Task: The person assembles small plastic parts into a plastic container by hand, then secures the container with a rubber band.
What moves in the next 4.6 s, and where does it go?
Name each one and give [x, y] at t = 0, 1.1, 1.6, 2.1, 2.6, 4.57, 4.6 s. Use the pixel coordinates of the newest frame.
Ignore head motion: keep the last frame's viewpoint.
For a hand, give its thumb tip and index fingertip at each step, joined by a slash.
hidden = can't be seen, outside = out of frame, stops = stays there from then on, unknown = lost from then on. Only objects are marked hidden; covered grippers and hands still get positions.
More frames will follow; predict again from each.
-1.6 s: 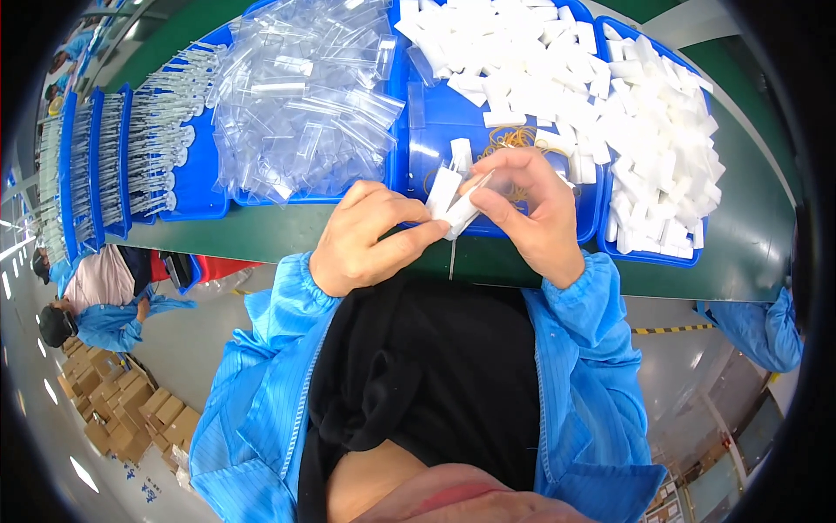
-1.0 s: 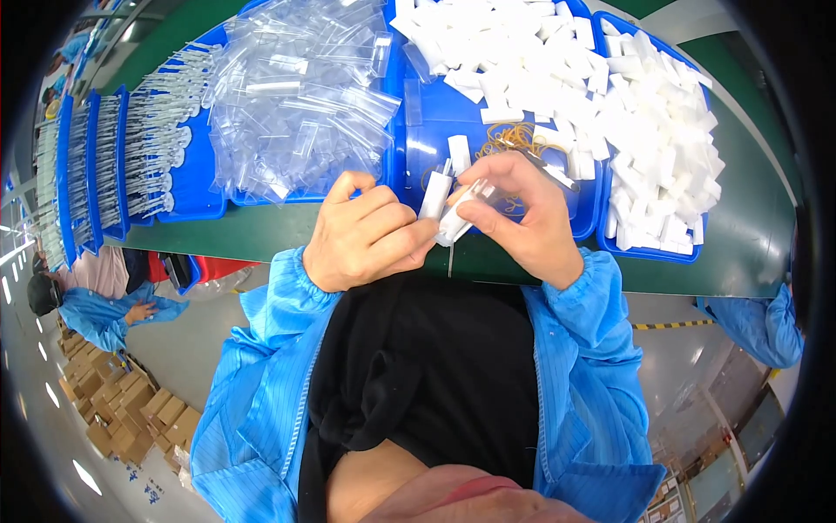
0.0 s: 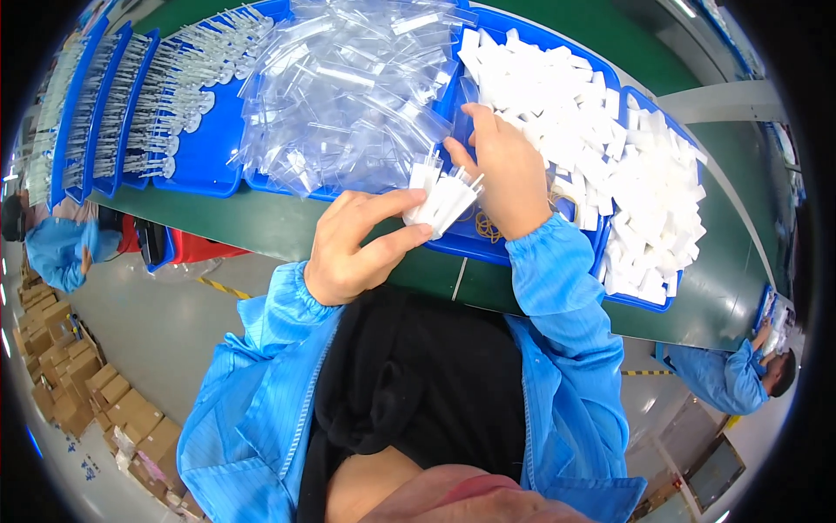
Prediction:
pronged plastic holder filled with white wedges: [440, 199] [478, 225] [483, 230] [484, 232] [480, 227] [426, 202] [427, 200]
clear plastic sleeve: [460, 120] [536, 177] [531, 208] [508, 224] [501, 227] hidden hidden
left hand: [409, 233]/[424, 225] [440, 244]/[456, 243] [440, 246]/[459, 243] [451, 246]/[470, 234] [447, 243]/[463, 230] [472, 231]/[458, 190] [475, 233]/[463, 190]
right hand: [459, 139]/[471, 110] [551, 176]/[557, 146] [530, 211]/[552, 183] [514, 216]/[528, 185] [515, 217]/[534, 186] [544, 201]/[550, 194] [543, 202]/[550, 195]

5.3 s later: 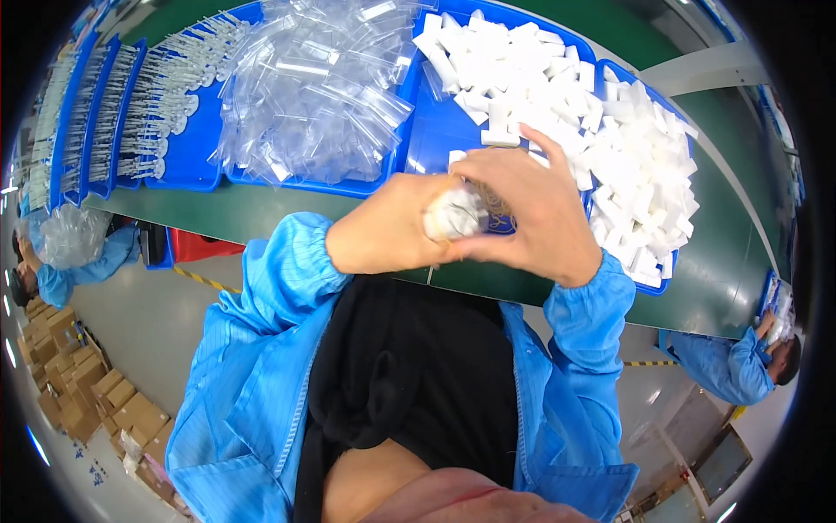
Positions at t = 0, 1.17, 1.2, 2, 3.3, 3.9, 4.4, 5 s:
pronged plastic holder filled with white wedges: [455, 214] [423, 192] [419, 189] [449, 219] [452, 218] [461, 212] [456, 216] [457, 219]
yellow rubber band: [468, 209] [406, 214] [406, 211] [439, 229] [442, 229] stops
dark metal tweezers: hidden hidden hidden [554, 173] [562, 181] [541, 180] [557, 181] [527, 185]
left hand: [472, 247]/[466, 215] [457, 221]/[465, 154] [455, 222]/[462, 162] [473, 252]/[478, 225] [481, 255]/[477, 223] [482, 243]/[486, 169] [478, 247]/[467, 185] [470, 244]/[468, 194]
right hand: [458, 233]/[468, 172] [510, 213]/[517, 173] [526, 199]/[530, 172] [546, 180]/[555, 146] [538, 182]/[574, 154] [532, 183]/[545, 148] [549, 180]/[573, 151] [523, 183]/[538, 157]

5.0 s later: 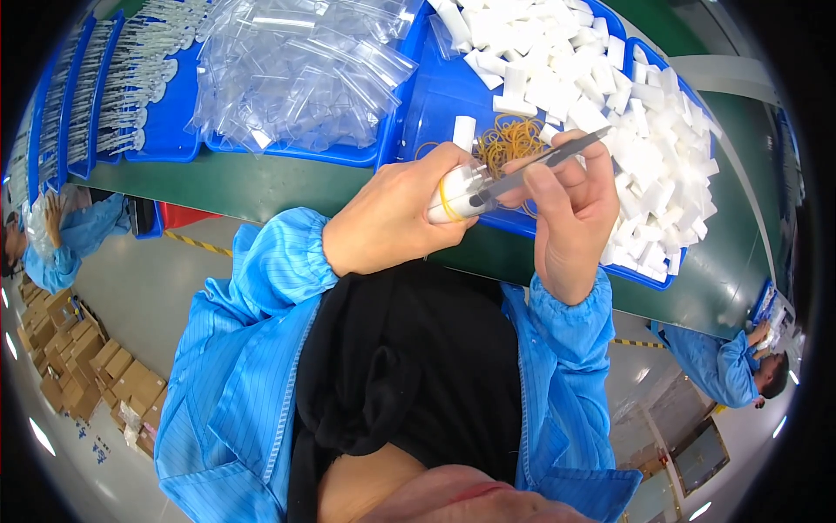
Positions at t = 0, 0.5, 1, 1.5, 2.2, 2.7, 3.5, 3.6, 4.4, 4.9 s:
pronged plastic holder filled with white wedges: [458, 194] [458, 182] [460, 189] [459, 165] [470, 202] [438, 155] [427, 165] [430, 171] [443, 168] [447, 168]
yellow rubber band: [445, 200] [445, 190] [444, 197] [461, 168] [476, 194] [440, 147] [425, 161] [429, 167] [443, 158] [444, 152]
dark metal tweezers: [542, 165] [579, 172] [543, 164] [533, 148] stops
left hand: [471, 222]/[472, 166] [482, 220]/[469, 164] [470, 212]/[473, 161] [459, 144]/[486, 139] [462, 173]/[492, 181] [433, 187]/[438, 82] [418, 208]/[418, 116] [419, 211]/[423, 124] [427, 207]/[428, 120] [423, 217]/[424, 122]
right hand: [538, 163]/[556, 132] [554, 174]/[601, 150] [526, 168]/[555, 136] [515, 186]/[540, 123] [449, 232]/[467, 141] [462, 157]/[458, 72] [461, 205]/[446, 116] [462, 210]/[448, 125] [463, 214]/[477, 119] [454, 227]/[476, 120]

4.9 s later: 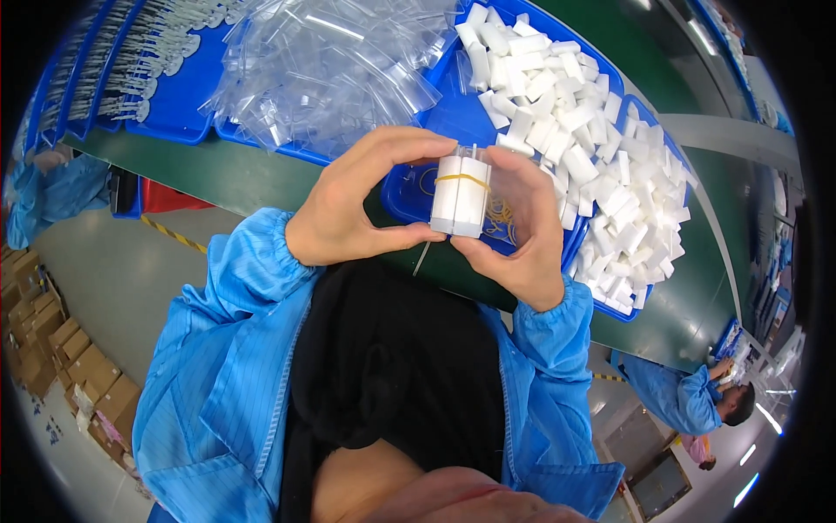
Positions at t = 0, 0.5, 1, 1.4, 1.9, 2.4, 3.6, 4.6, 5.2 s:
pronged plastic holder filled with white wedges: [461, 192] [455, 197] [590, 2] [600, 13] outside stops
yellow rubber band: [461, 178] [455, 190] [593, 15] [598, 17] outside outside hidden hidden hidden
pronged plastic holder: hidden hidden hidden hidden [193, 34] [307, 135] [416, 186] [445, 211] [451, 210]
white foam wedge: hidden hidden hidden hidden [508, 134] [535, 141] [441, 175] [471, 210] [476, 209]
white foam wedge: [467, 165] [467, 165] [467, 165] [467, 165] [467, 165] [467, 165] [467, 165] [515, 177] [486, 191]
left hand: [426, 234]/[446, 148] [426, 228]/[459, 145] [353, 148]/[340, 81] [191, 58]/[198, 45] [190, 40]/[191, 24] [304, 140]/[297, 114] [398, 195]/[419, 174] [426, 218]/[456, 205] [431, 221]/[448, 212]
right hand: [454, 245]/[489, 154] [453, 239]/[483, 157] [590, 18]/outside [599, 11]/[627, 2] [512, 152]/[510, 140] [535, 144]/[552, 120] [483, 158]/[499, 152] [539, 173]/[526, 152] [518, 176]/[516, 161]

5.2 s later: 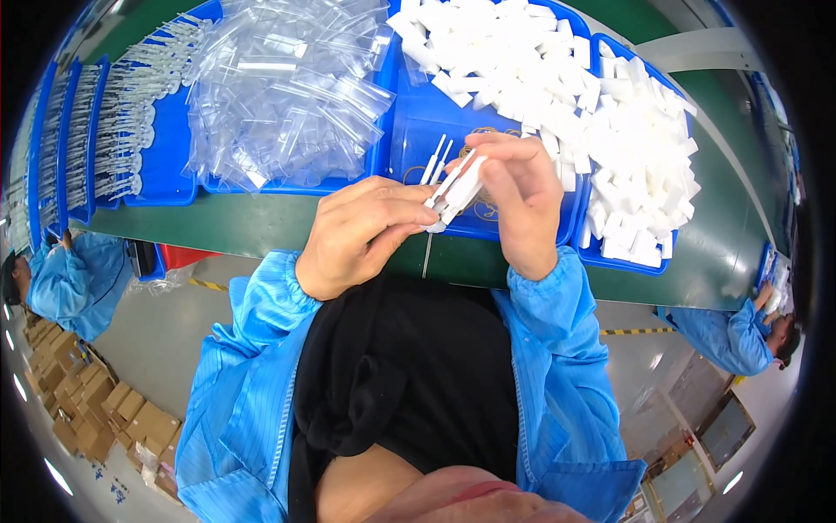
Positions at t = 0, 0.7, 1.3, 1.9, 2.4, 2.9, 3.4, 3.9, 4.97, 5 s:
pronged plastic holder: [435, 209] [422, 199] [404, 186] [433, 206] [422, 202] [415, 197] [408, 193] [405, 188] [431, 201] [431, 200]
white foam wedge: [460, 201] [445, 187] [425, 168] [457, 197] [445, 194] [443, 188] [428, 185] [428, 177] [453, 190] [453, 190]
white foam wedge: [464, 180] [439, 179] [415, 163] [448, 187] [441, 184] [434, 181] [420, 177] [422, 171] hidden hidden
white foam wedge: hidden hidden [470, 101] [483, 129] [449, 162] [439, 168] [416, 163] [409, 163] hidden hidden
white foam wedge: hidden hidden hidden hidden hidden hidden hidden [448, 108] [474, 120] [469, 117]
left hand: [419, 224]/[429, 212] [409, 214]/[421, 198] [395, 203]/[408, 174] [414, 219]/[437, 199] [407, 214]/[428, 194] [397, 214]/[405, 190] [393, 203]/[402, 178] [391, 206]/[402, 181] [402, 218]/[430, 199] [401, 217]/[429, 200]
right hand: [494, 155]/[489, 140] [495, 104]/[496, 82] [469, 135]/[454, 115] [505, 120]/[488, 95] [467, 150]/[464, 131] [463, 171]/[457, 146] [449, 170]/[441, 152] [472, 122]/[464, 103] [475, 140]/[458, 98] [474, 142]/[457, 100]

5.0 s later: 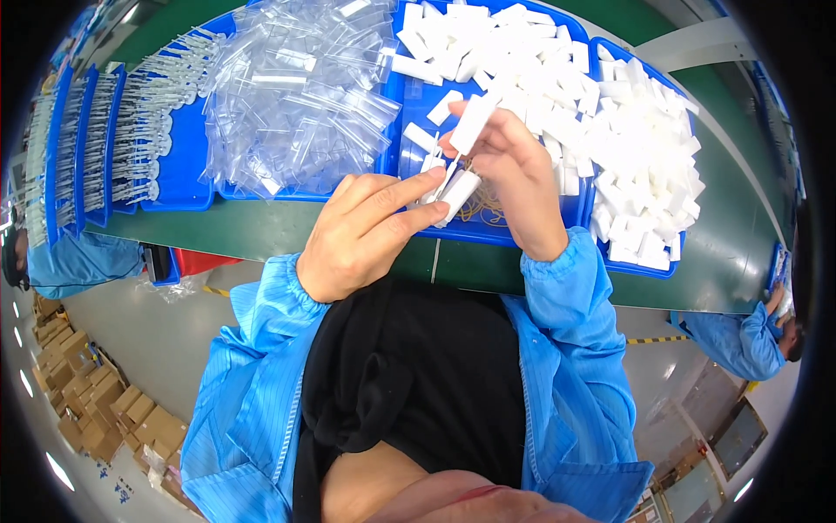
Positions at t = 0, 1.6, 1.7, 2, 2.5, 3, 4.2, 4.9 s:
pronged plastic holder: [438, 205] [430, 206] [431, 204] [416, 198] [402, 199] [427, 202] [433, 211] [426, 210]
white foam wedge: [458, 195] [445, 207] [447, 203] [434, 180] [422, 184] [448, 194] hidden hidden
white foam wedge: [472, 124] [430, 177] [430, 175] [401, 173] [388, 176] [412, 179] [421, 178] [415, 180]
white foam wedge: hidden hidden hidden hidden [463, 101] [452, 152] [445, 196] [432, 195]
left hand: [410, 222]/[435, 204] [410, 211]/[412, 190] [413, 209]/[412, 184] [401, 216]/[403, 196] [386, 232]/[406, 209] [405, 234]/[428, 216] [403, 234]/[423, 217] [400, 238]/[419, 222]
right hand: [477, 148]/[460, 108] [444, 178]/[446, 162] [447, 175]/[448, 159] [446, 152]/[444, 133] [452, 125]/[453, 99] [462, 127]/[462, 123] [435, 202]/[429, 188] [440, 195]/[426, 180]

